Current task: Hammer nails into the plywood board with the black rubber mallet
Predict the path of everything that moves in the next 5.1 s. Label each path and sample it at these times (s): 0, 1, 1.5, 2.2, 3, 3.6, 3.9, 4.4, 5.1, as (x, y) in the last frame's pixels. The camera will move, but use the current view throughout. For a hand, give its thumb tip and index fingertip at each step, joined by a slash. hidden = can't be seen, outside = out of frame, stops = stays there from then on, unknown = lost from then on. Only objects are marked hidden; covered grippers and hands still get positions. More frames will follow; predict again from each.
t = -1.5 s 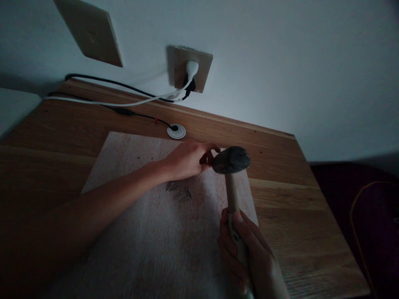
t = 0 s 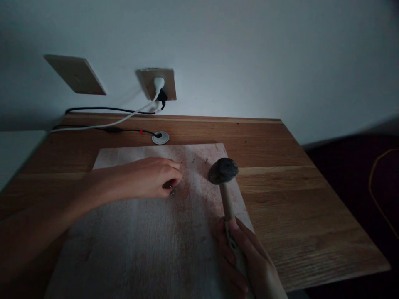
black rubber mallet: (226, 194) (228, 194) (228, 194) (229, 193) (221, 193) (223, 194) (220, 193) (202, 177) (189, 173)
small metal nail: (171, 188) (178, 155) (176, 157) (178, 157) (179, 158) (182, 160) (180, 161) stops
left hand: (165, 186)/(167, 191) (179, 158)/(178, 162) (177, 160)/(176, 164) (180, 160)/(178, 167) (181, 162)/(184, 158) (182, 164)/(186, 158) (183, 166)/(188, 154) (181, 163)/(187, 153) (179, 164)/(185, 154)
right hand: (230, 217)/(221, 235) (233, 215)/(222, 235) (235, 216)/(223, 236) (235, 216)/(222, 234) (233, 216)/(213, 220) (228, 215)/(221, 235) (222, 215)/(221, 234) (201, 198)/(198, 217) (187, 191)/(186, 208)

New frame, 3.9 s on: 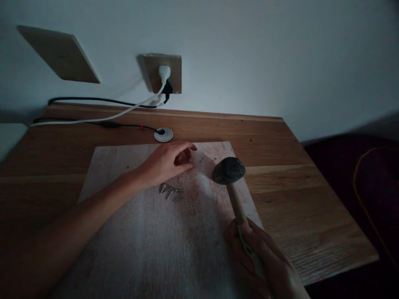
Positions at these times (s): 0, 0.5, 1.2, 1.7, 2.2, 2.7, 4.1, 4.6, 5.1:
black rubber mallet: (233, 195) (218, 179) (203, 175) (208, 176) (202, 179) (205, 178) (201, 178) (227, 192) (226, 194)
left hand: (190, 165)/(195, 152) (188, 162)/(195, 151) (186, 163)/(193, 153) (187, 163)/(194, 149) (184, 163)/(195, 150) (186, 163)/(195, 149) (186, 164)/(196, 147) (186, 164)/(194, 150) (167, 162)/(172, 167)
right hand: (241, 220)/(235, 237) (222, 204)/(215, 222) (205, 196)/(200, 213) (212, 202)/(206, 219) (204, 203)/(201, 219) (207, 203)/(201, 219) (198, 201)/(201, 224) (225, 218)/(221, 223) (227, 218)/(218, 220)

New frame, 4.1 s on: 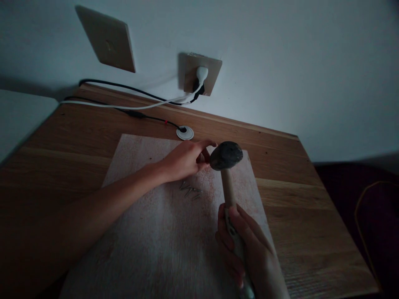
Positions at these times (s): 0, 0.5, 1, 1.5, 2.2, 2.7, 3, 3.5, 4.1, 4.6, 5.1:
black rubber mallet: (228, 182) (247, 200) (247, 202) stops
small metal nail: hidden hidden hidden hidden (187, 180) (194, 159) stops
left hand: (205, 165)/(218, 150) (205, 165)/(215, 153) (193, 160)/(197, 166) (178, 184)/(177, 182) (174, 178)/(180, 186) (188, 164)/(192, 168) (193, 157)/(195, 161) (191, 157)/(193, 163) (194, 158)/(196, 164) stops
right hand: (227, 204)/(222, 226) (248, 224)/(235, 228) (250, 225)/(233, 226) (235, 222)/(235, 215) stops

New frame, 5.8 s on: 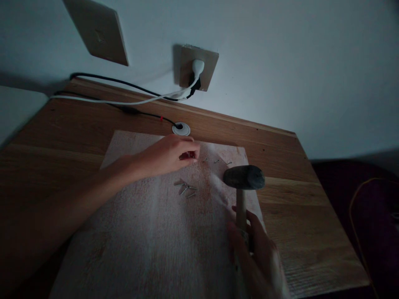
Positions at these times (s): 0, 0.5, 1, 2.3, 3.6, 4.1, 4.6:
black rubber mallet: (241, 201) (244, 200) (237, 192) (215, 178) (211, 180) (221, 188) (230, 205)
left hand: (194, 159)/(193, 163) (191, 160)/(195, 157) (189, 159)/(199, 151) (188, 160)/(200, 151) (188, 159)/(200, 149) (190, 160)/(199, 150) (174, 187)/(182, 187)
right hand: (232, 220)/(231, 214) (240, 216)/(233, 209) (227, 214)/(225, 203) (207, 202)/(212, 192) (204, 202)/(207, 195) (213, 216)/(217, 201) (226, 231)/(228, 215)

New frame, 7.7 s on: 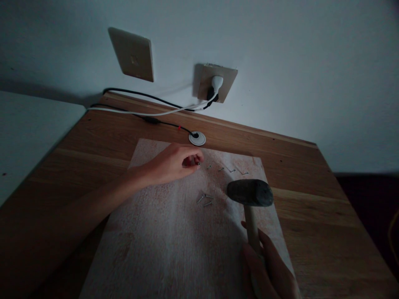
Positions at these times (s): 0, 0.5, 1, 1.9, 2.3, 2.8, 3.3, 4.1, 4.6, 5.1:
black rubber mallet: hidden hidden (232, 194) (221, 186) (220, 186) (220, 186) (217, 185) (216, 186) (230, 202) (243, 216)
left hand: (196, 166)/(200, 166) (196, 168)/(203, 162) (193, 167)/(203, 161) (193, 166)/(207, 155) (192, 167)/(206, 156) (193, 166)/(206, 156) (191, 165)/(205, 155) (189, 165)/(205, 155) (199, 167)/(204, 153) (201, 201)/(202, 199)

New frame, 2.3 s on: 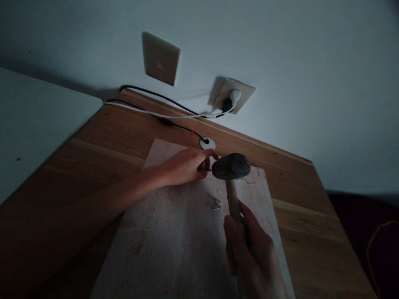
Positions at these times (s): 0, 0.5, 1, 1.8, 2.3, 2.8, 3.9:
black rubber mallet: (232, 193) (231, 193) (229, 192) (227, 192) (238, 208) (248, 223) (248, 223)
left hand: (204, 171)/(218, 163) (204, 170)/(217, 162) (202, 169)/(217, 161) (201, 169)/(217, 162) (212, 172)/(217, 159) (210, 205)/(212, 203) unknown

